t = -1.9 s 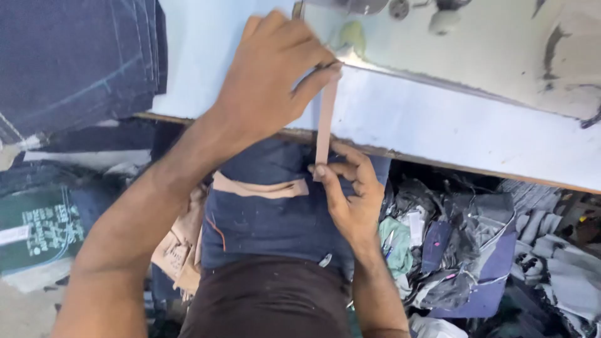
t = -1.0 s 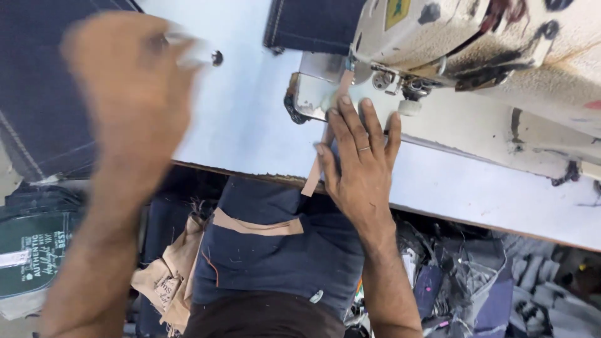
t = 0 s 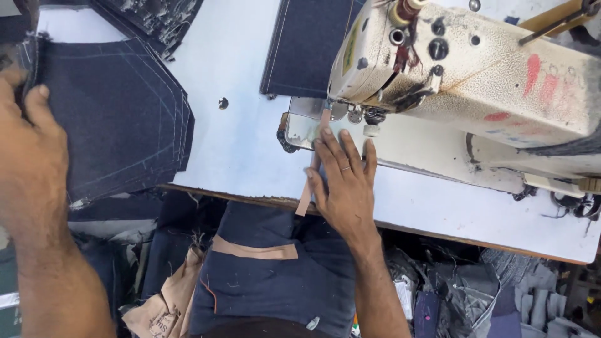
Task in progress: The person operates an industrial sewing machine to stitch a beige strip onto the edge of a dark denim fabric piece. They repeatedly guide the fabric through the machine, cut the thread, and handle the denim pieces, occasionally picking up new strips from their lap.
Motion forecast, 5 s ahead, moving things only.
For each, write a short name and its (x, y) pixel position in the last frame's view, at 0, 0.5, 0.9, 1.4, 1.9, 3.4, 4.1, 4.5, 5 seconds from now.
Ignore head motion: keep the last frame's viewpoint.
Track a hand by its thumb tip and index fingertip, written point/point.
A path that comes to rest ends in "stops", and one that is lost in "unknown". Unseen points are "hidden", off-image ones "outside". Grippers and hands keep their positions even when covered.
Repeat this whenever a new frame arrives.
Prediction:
beige fabric strip: (314, 164) (320, 141) (325, 122) (326, 121) hidden hidden hidden hidden (305, 208)
dark denim pocket piece: (115, 120) (279, 161) (292, 177) (309, 173) (304, 167) (296, 171) (304, 162) (301, 163) (294, 134)
left hand: (39, 104)/(19, 95) (226, 120)/(205, 89) (298, 144)/(308, 109) (311, 150)/(317, 133) (315, 123)/(320, 117) (312, 154)/(317, 125) (313, 149)/(316, 118) (312, 146)/(318, 120) (279, 210)/(294, 181)
right hand: (309, 170)/(318, 144) (310, 180)/(321, 152) (299, 187)/(319, 149) (304, 184)/(313, 151) (304, 190)/(316, 156) (331, 176)/(344, 148) (314, 157)/(322, 129) (317, 154)/(325, 127) (319, 195)/(321, 180)

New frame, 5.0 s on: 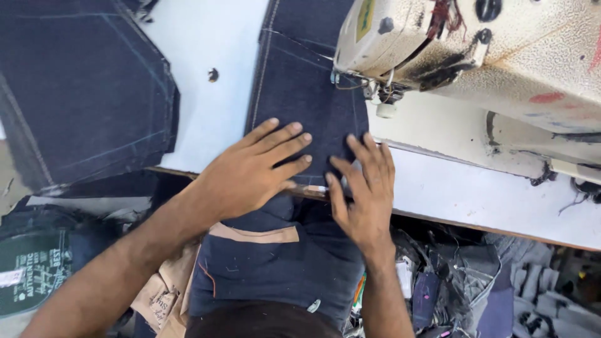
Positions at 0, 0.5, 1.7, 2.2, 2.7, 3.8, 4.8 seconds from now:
beige fabric strip: (317, 189) (310, 181) (299, 174) (307, 175) (307, 176) hidden hidden
dark denim pocket piece: (308, 108) (307, 119) (314, 126) (315, 123) (310, 117) (307, 64) (333, 28)
left hand: (290, 190)/(306, 160) (296, 192)/(303, 158) (295, 167)/(300, 160) (293, 170)/(299, 162) (298, 177)/(302, 164) (312, 122)/(315, 115) (316, 53)/(323, 43)
right hand: (332, 175)/(335, 160) (340, 168)/(341, 163) (295, 196)/(304, 178) (294, 196)/(302, 178) (310, 190)/(319, 169) (319, 144)/(331, 121) (345, 109)/(380, 83)

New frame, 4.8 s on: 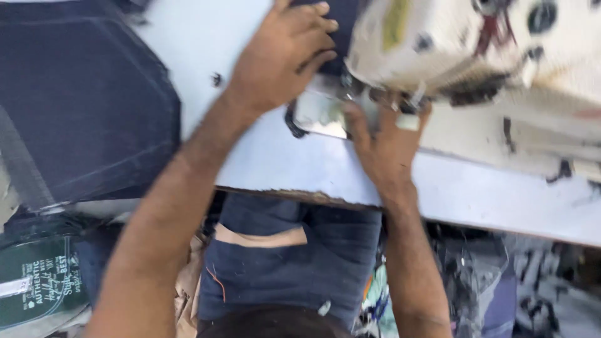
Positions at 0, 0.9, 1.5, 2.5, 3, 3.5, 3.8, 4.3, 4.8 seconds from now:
dark denim pocket piece: (340, 28) (353, 22) (338, 70) (334, 55) (331, 62) (337, 59) (340, 63) (345, 54) (369, 39)
left hand: (321, 56)/(329, 45) (323, 55)/(333, 40) outside outside outside outside outside outside (353, 33)/(370, 8)
right hand: (351, 113)/(388, 84) outside outside (366, 15)/outside (352, 37)/(354, 19) (358, 24)/outside (370, 24)/outside (381, 9)/outside (418, 115)/(438, 95)

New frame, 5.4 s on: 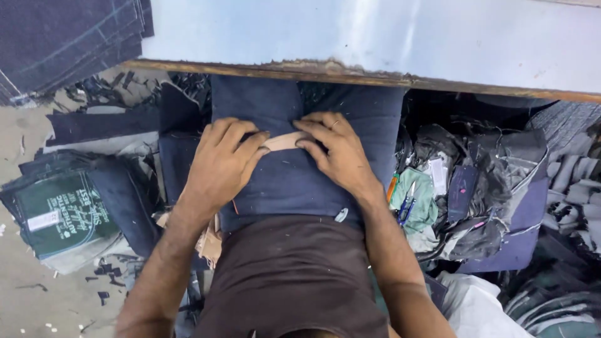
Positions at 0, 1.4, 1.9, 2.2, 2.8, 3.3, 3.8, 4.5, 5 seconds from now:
beige fabric strip: (284, 142) (275, 134) (273, 136) (272, 144) (307, 85) (357, 38) (355, 13) (360, 23) outside
dark denim pocket piece: (61, 38) (61, 38) (61, 38) (61, 38) (61, 38) (61, 38) (61, 38) outside (351, 14)
bunch of beige fabric strips: (284, 142) (275, 135) (272, 146) (278, 148) stops
left hand: (265, 153)/(264, 136) (256, 157)/(267, 145) (256, 164)/(246, 153) (236, 160)/(234, 153) (278, 36)/(282, 28) outside outside outside outside
right hand: (300, 145)/(297, 124) (295, 145)/(291, 137) (301, 150)/(294, 142) (302, 153)/(299, 148) (328, 135)/(324, 126) (368, 78)/(384, 44) (349, 19)/outside (346, 38)/outside (373, 35)/outside

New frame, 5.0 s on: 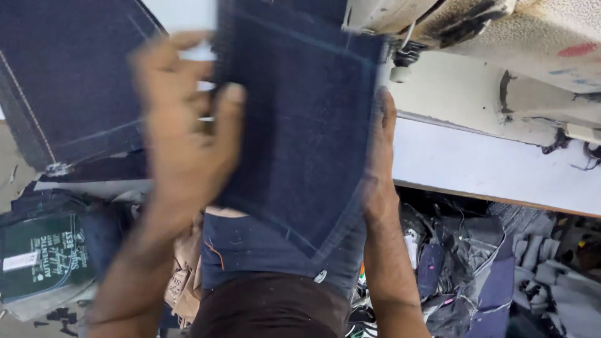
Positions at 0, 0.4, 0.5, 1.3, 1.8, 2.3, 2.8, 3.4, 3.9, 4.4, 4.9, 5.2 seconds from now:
beige fabric strip: (333, 87) (345, 61) (345, 61) hidden hidden hidden (323, 179) (324, 173) (322, 169) (314, 164) (305, 163) (306, 161)
dark denim pocket piece: (296, 131) (312, 138) (310, 138) (327, 131) (324, 131) (319, 130) (318, 129) (315, 128) (310, 116) (310, 88) (310, 100) (314, 99)
left hand: (231, 88)/(195, 36) (319, 86)/(333, 48) (321, 85)/(328, 50) (336, 64)/(335, 56) (335, 66)/(340, 54) (332, 69)/(335, 64) (326, 102)/(334, 69) (329, 96)/(338, 62) (331, 82)/(335, 59) (293, 165)/(312, 134) (288, 161)/(297, 144) (296, 154)/(296, 139)
right hand: (325, 133)/(353, 91) (320, 140)/(335, 105) (315, 141)/(334, 105) (315, 147)/(335, 105) (314, 149)/(330, 109) (315, 150)/(330, 111) (381, 135)/(390, 110) (337, 109)/(343, 79) (338, 101)/(349, 71) (333, 154)/(338, 142) (314, 180)/(317, 164) (312, 180)/(316, 165)

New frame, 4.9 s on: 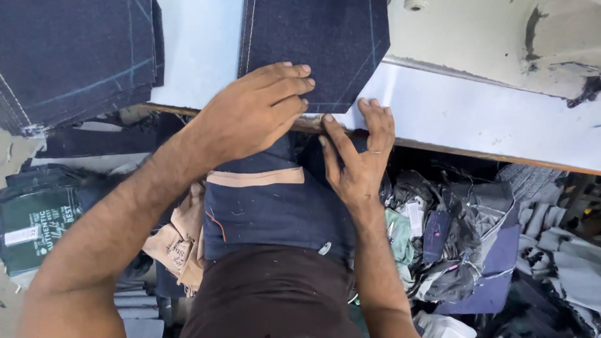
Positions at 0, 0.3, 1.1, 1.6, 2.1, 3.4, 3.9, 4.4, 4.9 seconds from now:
dark denim pocket piece: (317, 47) (323, 47) (333, 52) (326, 45) (307, 36) outside outside hidden hidden
bunch of beige fabric strips: (255, 177) (255, 177) (255, 177) (255, 177) (255, 177) (255, 177) (255, 177) (255, 177) (259, 166)
left hand: (298, 116)/(306, 96) (305, 108)/(304, 91) (313, 113)/(315, 97) (312, 119)/(316, 96) (298, 109)/(309, 94) (327, 18)/(330, 2) outside (274, 104)/(283, 93) (243, 174)/(242, 166)
right hand: (325, 138)/(329, 119) (323, 138)/(328, 121) (321, 142)/(325, 124) (325, 144)/(327, 127) (322, 131)/(325, 106) (339, 40)/(351, 13) (345, 27)/(359, 16) (336, 99)/(339, 82) (272, 173)/(267, 158)

